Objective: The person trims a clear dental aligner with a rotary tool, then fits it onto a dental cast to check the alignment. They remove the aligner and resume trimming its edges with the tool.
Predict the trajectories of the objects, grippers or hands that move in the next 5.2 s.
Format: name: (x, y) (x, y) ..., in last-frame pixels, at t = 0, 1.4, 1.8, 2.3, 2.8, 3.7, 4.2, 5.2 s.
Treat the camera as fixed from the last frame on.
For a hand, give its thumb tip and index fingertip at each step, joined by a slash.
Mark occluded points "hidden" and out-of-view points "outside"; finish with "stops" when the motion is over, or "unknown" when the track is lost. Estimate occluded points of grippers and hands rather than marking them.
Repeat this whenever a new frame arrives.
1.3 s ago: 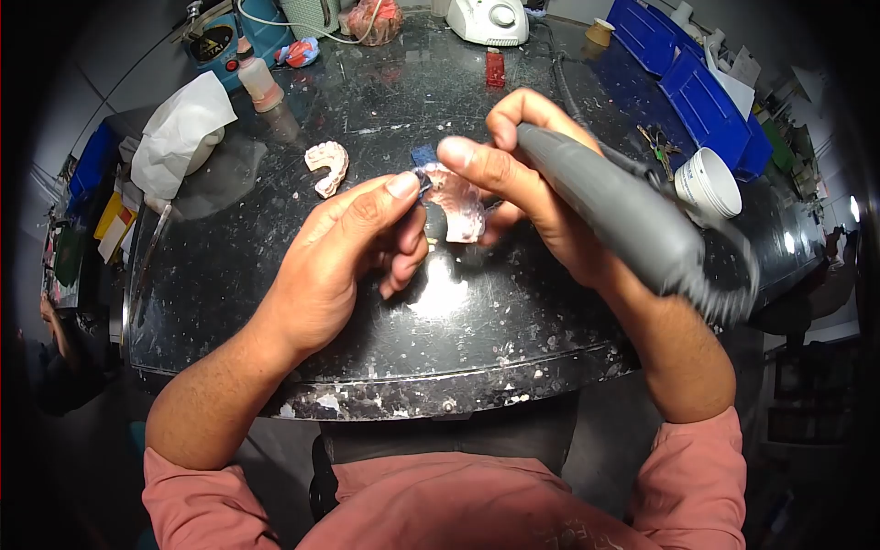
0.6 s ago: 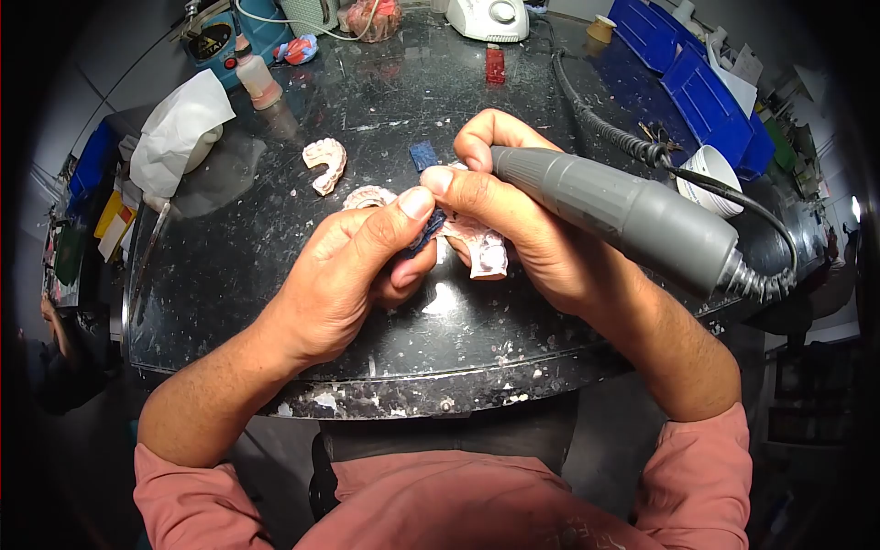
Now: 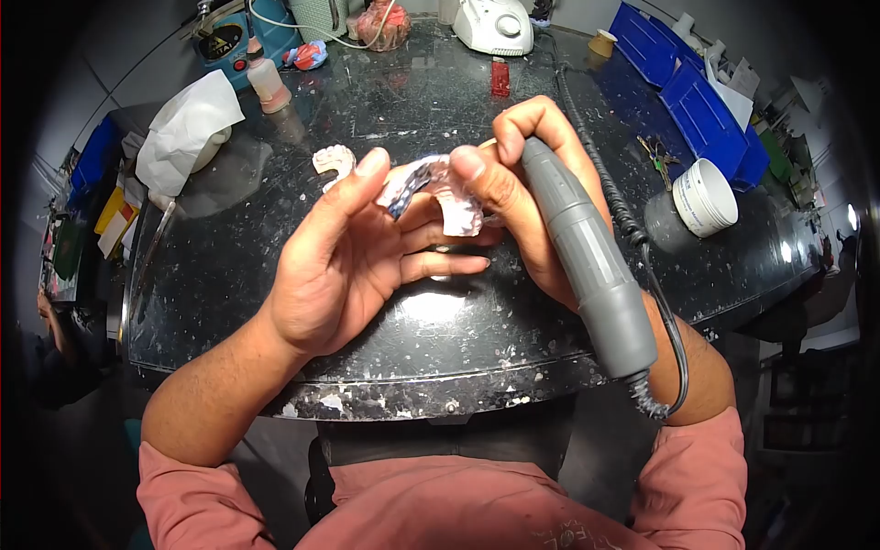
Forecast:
gray rotary tool handpiece: (584, 254) (635, 216) (625, 221) (640, 195) (621, 203) (575, 275) (574, 261) (574, 253)
clear dental aligner: (440, 176) (500, 121) (461, 152) (455, 192) (438, 170) (432, 168) (432, 170) (439, 175)
pink plaster dental cast with wide base: (437, 190) (442, 199) (436, 222) stops
blue articulating paper piece: (407, 197) (489, 141) hidden hidden hidden hidden hidden hidden
left hand: (355, 146)/(460, 165) (380, 162)/(445, 191) (414, 201)/(414, 164) (414, 211)/(414, 159) (393, 195)/(425, 163) (403, 214)/(427, 214) (410, 214)/(433, 212) (417, 228)/(432, 207)
right hand: (462, 165)/(501, 156) (525, 131)/(580, 105) (492, 158)/(546, 125) (505, 153)/(530, 119) (481, 174)/(516, 134) (486, 301)/(534, 202) (483, 260)/(520, 189) (468, 288)/(525, 182)

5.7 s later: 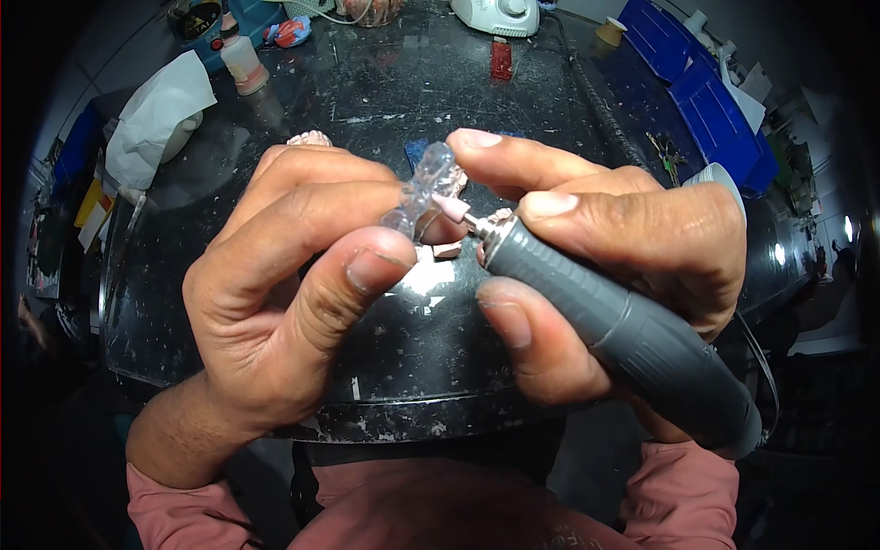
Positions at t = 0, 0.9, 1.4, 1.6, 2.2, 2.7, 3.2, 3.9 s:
gray rotary tool handpiece: (616, 327) (616, 325) (619, 323) (617, 326) (618, 341) (619, 353) (617, 354) (614, 357)
left hand: (394, 270)/(418, 225) (390, 274)/(420, 219) (389, 278)/(417, 218) (388, 276)/(418, 220) (393, 274)/(429, 220) (394, 291)/(432, 222) (392, 266)/(442, 221) (404, 277)/(428, 222)
right hand: (465, 341)/(558, 212) (460, 335)/(562, 219) (463, 337)/(560, 214) (463, 336)/(557, 217) (468, 288)/(528, 226) (467, 301)/(510, 244) (462, 326)/(508, 198) (465, 321)/(493, 215)

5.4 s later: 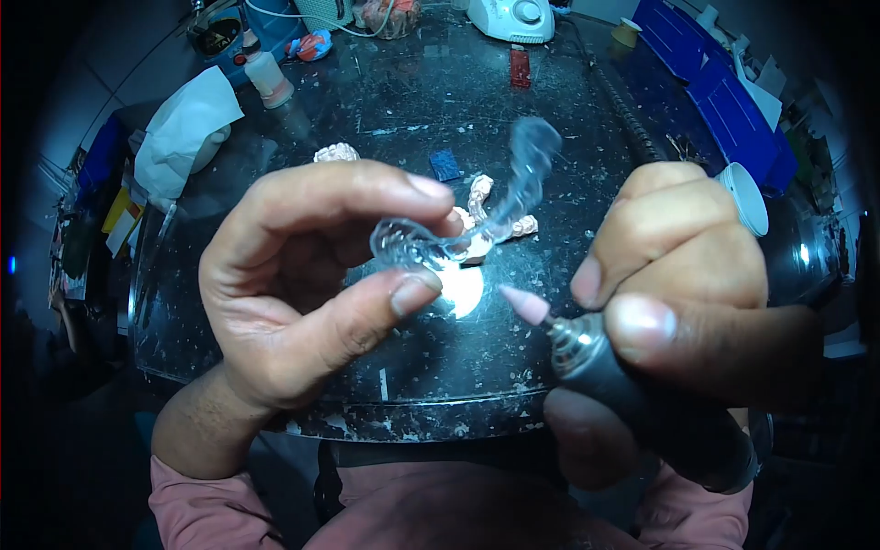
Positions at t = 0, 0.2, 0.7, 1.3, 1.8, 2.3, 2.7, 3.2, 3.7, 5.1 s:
gray rotary tool handpiece: (657, 410) (626, 405) (630, 378) (691, 302) (648, 323) (701, 302) (623, 354) (592, 347) stops
clear dental aligner: (474, 231) (457, 168) (469, 199) (460, 186) (413, 232) (419, 276) (415, 261) (425, 263) stops
left hand: (428, 319)/(403, 184) (423, 321)/(378, 243) (422, 297)/(400, 277) (434, 311)/(404, 225) (438, 320)/(430, 184) (421, 287)/(401, 173) (437, 320)/(403, 188) (459, 333)/(412, 202) stops
right hand: (528, 411)/(555, 342) (471, 392)/(551, 309) (482, 351)/(555, 261) (517, 237)/(572, 138) (480, 267)/(524, 193) (564, 259)/(528, 140) (509, 376)/(614, 232) (460, 367)/(558, 246) (467, 353)/(553, 241) (476, 345)/(557, 242)

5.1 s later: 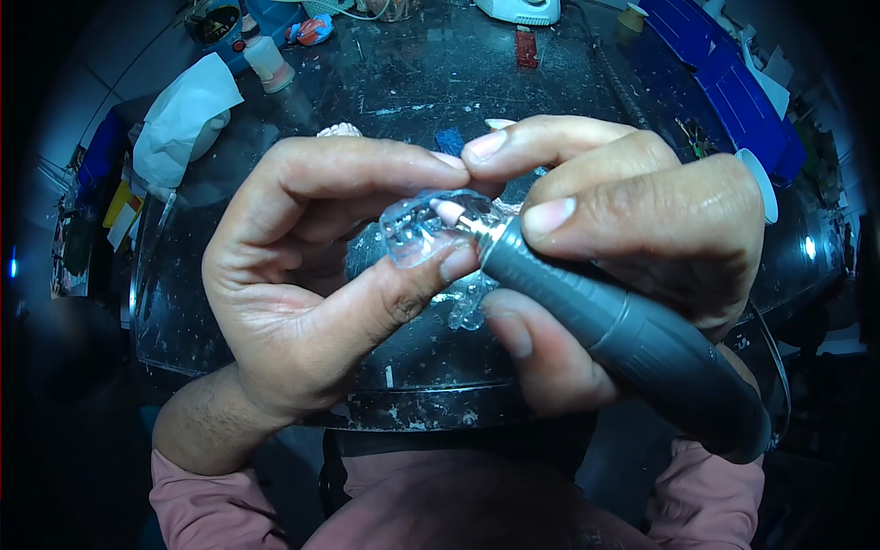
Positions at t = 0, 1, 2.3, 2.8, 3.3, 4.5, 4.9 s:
gray rotary tool handpiece: (626, 327) (621, 322) (617, 366) (617, 363) (594, 388) (688, 224) (692, 204)
clear dental aligner: (433, 231) (433, 229) (430, 234) (428, 231) (426, 235) (416, 155) (420, 155)
left hand: (469, 311)/(422, 164) (469, 307)/(427, 168) (437, 311)/(408, 198) (437, 304)/(401, 194) (423, 282)/(398, 191) (371, 177)/(361, 104) (388, 197)/(357, 124)
right hand: (491, 326)/(582, 209) (481, 322)/(570, 202) (486, 326)/(525, 276) (491, 332)/(515, 263) (458, 370)/(506, 284) (510, 211)/(517, 119) (530, 178)/(521, 108)

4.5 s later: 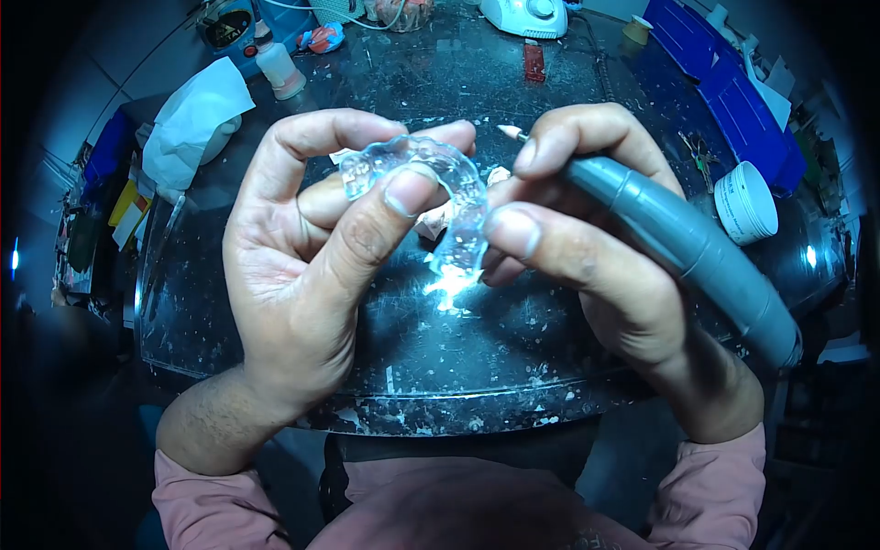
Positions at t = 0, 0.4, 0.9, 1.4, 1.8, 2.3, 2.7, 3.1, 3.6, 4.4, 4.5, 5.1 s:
gray rotary tool handpiece: (687, 241) (691, 222) (708, 221) (716, 229) (704, 209) (688, 208) (684, 223) (688, 223) (693, 223) (645, 177) (648, 180) (670, 196)
clear dental aligner: (437, 172) (441, 172) (465, 153) (488, 164) (484, 136) (475, 150) (460, 152) (453, 124) (508, 132) (533, 129) (533, 128) (495, 141)
left hand: (395, 192)/(383, 120) (410, 211)/(379, 139) (420, 229)/(375, 124) (439, 214)/(406, 120) (395, 173)/(421, 134) (419, 190)/(439, 145) (383, 202)/(423, 127) (418, 203)/(419, 119) (447, 244)/(443, 152) (440, 244)/(428, 185) (441, 255)/(432, 188) (434, 248)/(436, 181)
right hand: (525, 227)/(531, 140) (544, 198)/(535, 129) (575, 165)/(567, 97) (575, 193)/(576, 103) (557, 150)/(564, 91) (543, 159)/(553, 95) (530, 181)/(536, 110) (536, 172)/(546, 102) (531, 182)/(548, 108) (551, 133)/(551, 118) (552, 133)/(550, 117) (534, 144)/(530, 108)

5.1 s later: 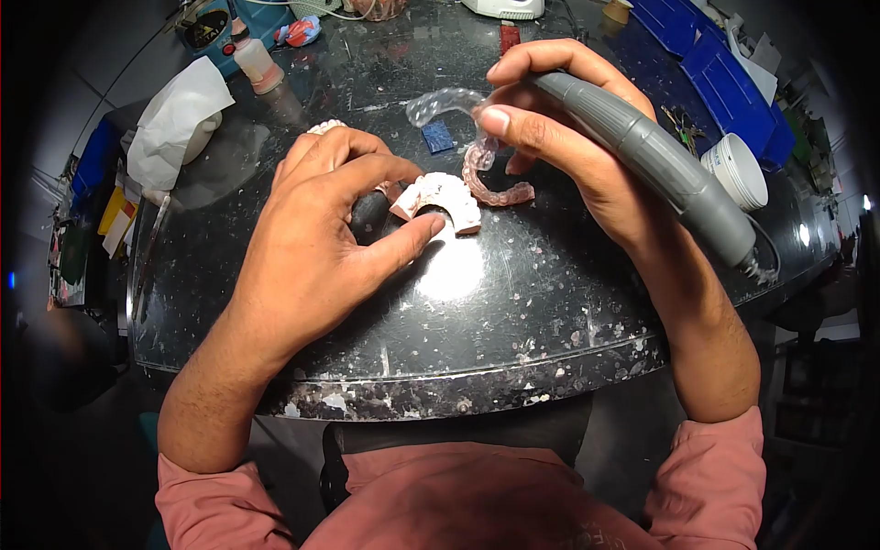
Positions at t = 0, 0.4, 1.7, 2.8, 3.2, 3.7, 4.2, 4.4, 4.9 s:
gray rotary tool handpiece: (649, 158) (645, 125) (695, 162) (648, 214) (641, 225) (650, 228) (654, 240) (652, 244) (663, 197)
clear dental aligner: (465, 113) (448, 133) (379, 137) (382, 146) (377, 146) (381, 146) (403, 159) (405, 155) (395, 154)
left hand: (411, 226)/(410, 159) (396, 188)/(400, 111) (359, 164)/(349, 95) (379, 165)/(358, 104) (380, 172)/(353, 104) (390, 184)/(349, 104) (384, 188)/(339, 125) (389, 190)/(349, 123) (398, 196)/(374, 115)
right hand: (504, 112)/(499, 78) (509, 121)/(487, 78) (546, 104)/(556, 46) (473, 199)/(525, 92) (472, 219)/(521, 87) (470, 200)/(519, 76) (468, 198)/(515, 99) (469, 191)/(505, 100) (504, 160)/(522, 79)

